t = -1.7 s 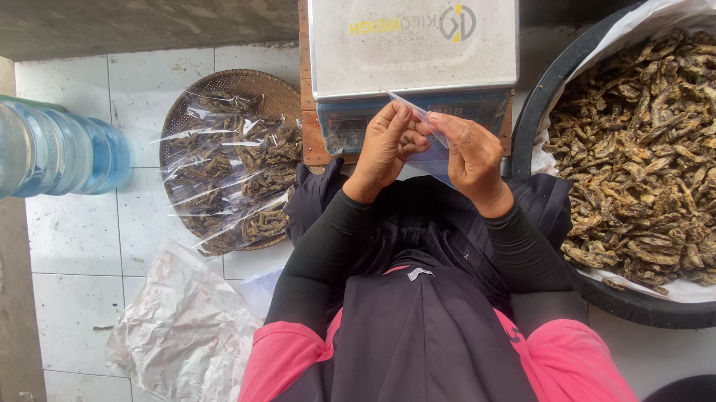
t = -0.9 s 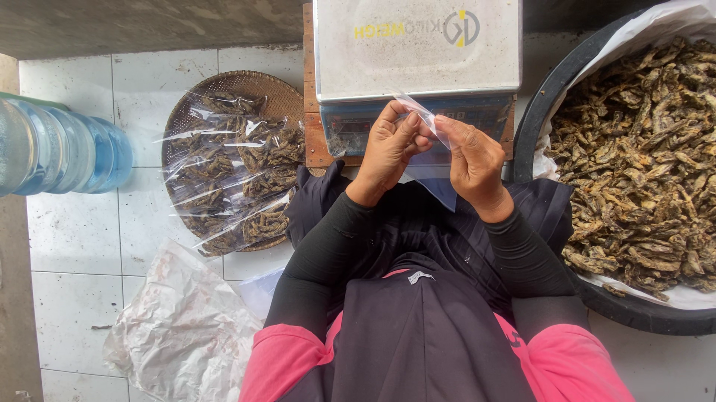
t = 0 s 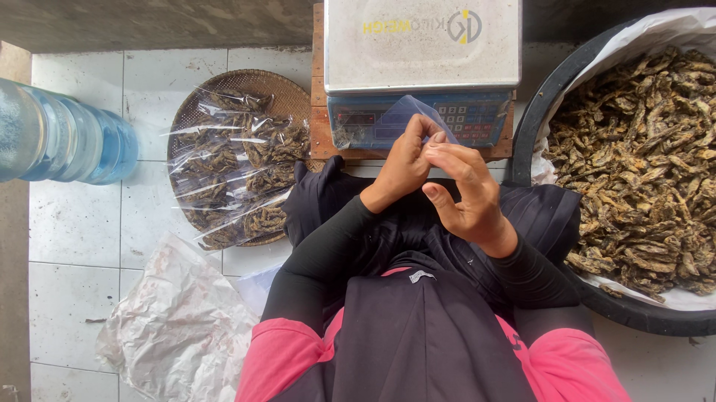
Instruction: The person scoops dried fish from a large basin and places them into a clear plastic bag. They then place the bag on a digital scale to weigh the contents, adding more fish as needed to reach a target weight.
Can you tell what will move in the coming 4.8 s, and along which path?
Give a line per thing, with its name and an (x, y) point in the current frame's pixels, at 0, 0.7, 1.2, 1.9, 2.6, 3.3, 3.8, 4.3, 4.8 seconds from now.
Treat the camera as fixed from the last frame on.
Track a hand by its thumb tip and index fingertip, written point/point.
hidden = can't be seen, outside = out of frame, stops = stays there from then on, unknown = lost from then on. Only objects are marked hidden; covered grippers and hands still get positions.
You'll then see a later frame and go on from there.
clear plastic bag: (409, 121) (423, 142) (450, 140) (517, 190) (444, 201) (444, 184) (446, 175) (394, 132) (358, 80)
left hand: (442, 134)/(435, 134) (458, 162)/(452, 160) (479, 224)/(482, 209) (487, 281)/(498, 275) (398, 204)/(403, 130) (416, 151)/(405, 110) (407, 130)/(430, 131) (324, 87)/(344, 74) (282, 54)/(323, 36)
right hand: (425, 184)/(433, 155) (461, 203)/(459, 189) (495, 198)/(491, 166) (534, 163)/(532, 123) (406, 204)/(394, 174) (411, 188)/(400, 169) (415, 181)/(406, 159) (427, 195)/(418, 170) (641, 179)/(647, 175)

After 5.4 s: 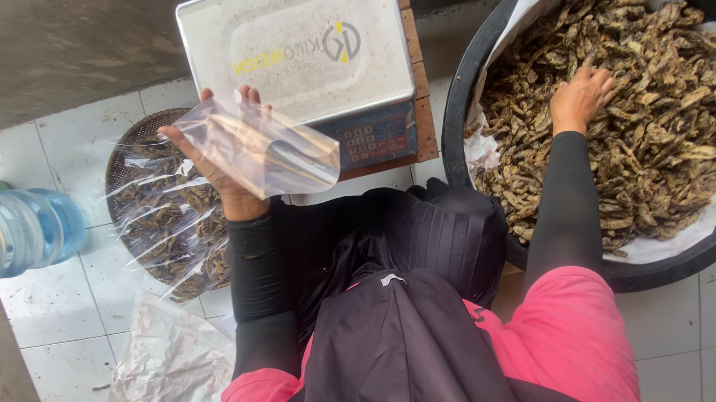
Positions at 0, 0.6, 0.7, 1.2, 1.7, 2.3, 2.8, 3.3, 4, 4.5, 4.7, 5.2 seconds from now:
clear plastic bag: (257, 147) (230, 167) (235, 164) (293, 156) (326, 160) (332, 165) (320, 169) (265, 160) (205, 163) (195, 161) (190, 154) (190, 162)
long dried fish pieces: hidden hidden hidden (568, 108) (571, 151) (598, 151) (576, 185) (629, 273) (553, 220) (587, 236) (626, 244) hidden
left hand: (162, 136)/(209, 95) (135, 150)/(185, 111) (141, 145)/(190, 106) (195, 136)/(243, 96) (221, 142)/(275, 103) (224, 151)/(277, 108) (219, 149)/(271, 101) (163, 155)/(214, 102) (112, 199)/(136, 137) (108, 180)/(137, 127) (108, 172)/(136, 119) (103, 180)/(131, 127)
right hand: (567, 82)/(590, 57) (571, 72)/(576, 54) (564, 84)/(571, 63) (571, 113)/(590, 104) (567, 150)/(587, 153) (592, 154)/(611, 154) (575, 185)/(599, 186) (629, 276)/(656, 277) (557, 204)/(559, 211) (584, 223)/(607, 227) (614, 236)/(643, 244) (613, 212)/(647, 209)

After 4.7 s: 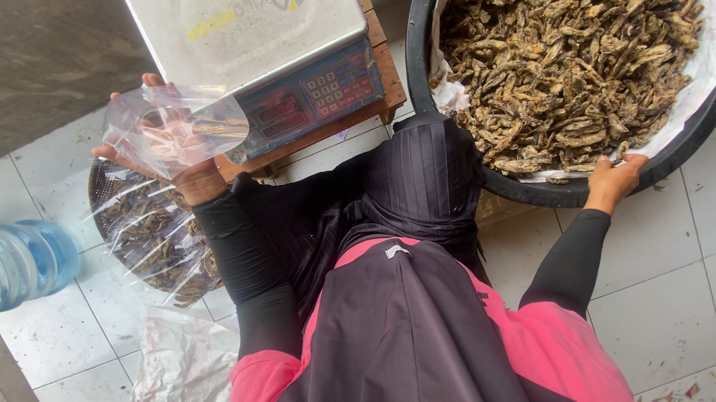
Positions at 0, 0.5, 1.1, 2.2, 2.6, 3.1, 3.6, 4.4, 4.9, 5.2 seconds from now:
clear plastic bag: (173, 128) (174, 134) (213, 138) (251, 127) (212, 135) (202, 130) (243, 132) (290, 162) (291, 167) (284, 157)
small dried fish: hidden hidden hidden (266, 132) (206, 124) (199, 103) (218, 110) (267, 129) (268, 127) (256, 119)
small dried fish: hidden hidden hidden hidden hidden hidden (512, 55) (300, 174) (285, 169) (282, 148)
left hand: (96, 150)/(116, 98) (92, 156)/(112, 102) (121, 155)/(146, 101) (155, 148)/(172, 86) (127, 153)/(152, 96) (118, 143)/(148, 89) (147, 147)/(173, 90) (199, 161)/(224, 99) (205, 160)/(239, 102) (180, 160)/(220, 100)
right hand: (602, 153)/(631, 152) (595, 128)/(627, 117) (512, 91)/(511, 87) (316, 159)/(314, 138) (551, 13)/(542, 12) (470, 66)/(461, 56) (512, 48)/(513, 42) (347, 209)/(321, 203) (346, 218)/(307, 214) (510, 98)/(498, 101)

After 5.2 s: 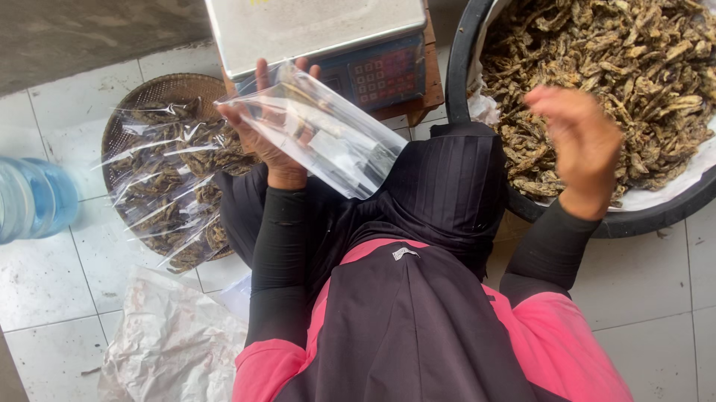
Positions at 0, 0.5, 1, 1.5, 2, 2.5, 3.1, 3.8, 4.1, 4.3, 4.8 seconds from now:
clear plastic bag: (319, 131) (310, 110) (310, 114) (334, 107) (353, 127) (389, 148) (402, 147) (418, 148) (412, 133) (405, 142) (406, 143)
small dried fish: (300, 87) (292, 69) (291, 67) (304, 76) (320, 91) (340, 118) (346, 146) (354, 158) (349, 144) (347, 150) (353, 169)
small dried fish: (319, 121) (320, 98) (318, 100) (323, 102) (350, 127) (378, 146) (370, 160) (377, 158) (374, 146) (369, 151) (383, 161)
curved dried fish: hidden hidden hidden (529, 73) (398, 131) (415, 151) (394, 155) (404, 167) (416, 144) (408, 148) (405, 127)
left hand: (219, 113)/(267, 61) (217, 93)/(261, 44) (215, 98)/(260, 47) (234, 116)/(262, 58) (251, 145)/(286, 69) (314, 153)/(295, 83) (324, 129)/(342, 98) (328, 117)/(361, 110) (319, 113)/(347, 95) (317, 117)/(342, 118) (340, 124)/(343, 123)
right hand: (553, 111)/(541, 111) (520, 94)/(519, 76) (522, 84)/(521, 79) (544, 94)/(532, 90) (431, 144)/(420, 126) (442, 170)/(423, 148) (419, 166)/(384, 156) (438, 176)/(423, 165) (450, 135)/(433, 125) (445, 141)/(429, 138) (443, 131)/(429, 125)

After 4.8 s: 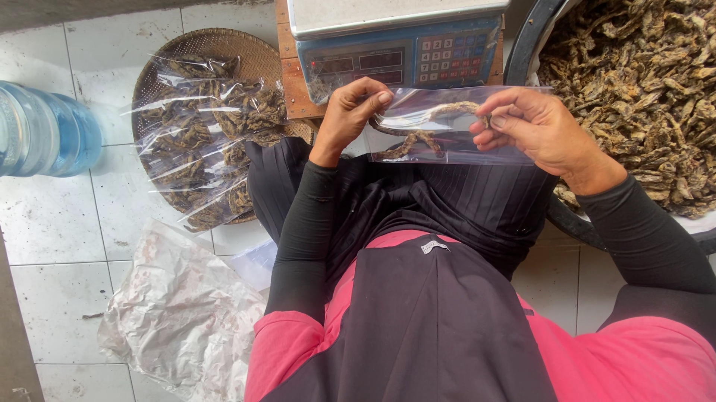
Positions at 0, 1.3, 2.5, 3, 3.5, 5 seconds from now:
clear plastic bag: (453, 125) (465, 131) (413, 75) (413, 59) (400, 61) (421, 57)
curved dried fish: (456, 108) (414, 140) (390, 107) (389, 88) (378, 91) (396, 90)
left hand: (387, 96)/(390, 97) (372, 91)/(403, 103) (323, 75)/(360, 75) (325, 62)/(361, 63) (316, 64)/(352, 66) (331, 63)/(366, 66)
right hand: (496, 117)/(482, 110) (490, 172)/(452, 153) (562, 87)/(574, 69) (574, 84)/(585, 74) (555, 94)/(594, 74) (571, 101)/(574, 96)

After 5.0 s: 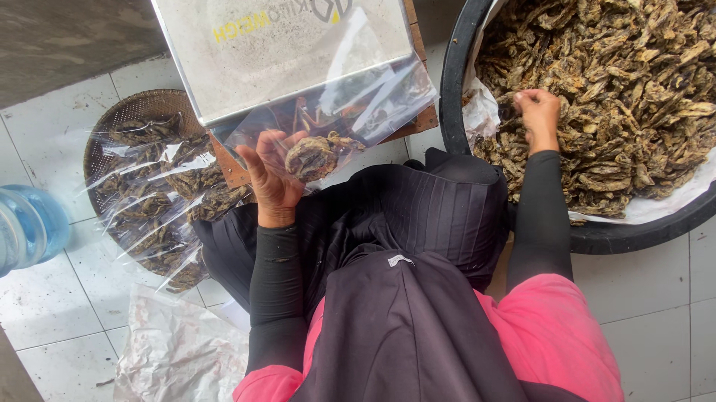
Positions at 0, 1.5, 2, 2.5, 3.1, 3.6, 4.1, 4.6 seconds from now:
clear plastic bag: (333, 117) (397, 158) (388, 162) (404, 169) (410, 178) (301, 126) (307, 118) (316, 121)
curved dried fish: (315, 155) (356, 188) (356, 183) (365, 192) (372, 187) (299, 165) (301, 157) (302, 151)
dried fish pieces: (524, 103) (453, 152) (376, 155) (375, 174) (368, 196) (293, 138) stops
left hand: (238, 150)/(279, 139) (295, 146)/(334, 149) (327, 168)/(340, 141) (349, 184)/(355, 143) (346, 168)/(358, 148) (258, 155)/(280, 119) (261, 152)/(274, 121) (266, 144)/(278, 122)
right hand: (516, 97)/(518, 91) (495, 150)/(499, 150) (424, 179)/(407, 166) (408, 193)/(405, 166) (422, 209)/(385, 196) (650, 15)/(633, 9) (510, 68)/(539, 44) (505, 77)/(530, 41)

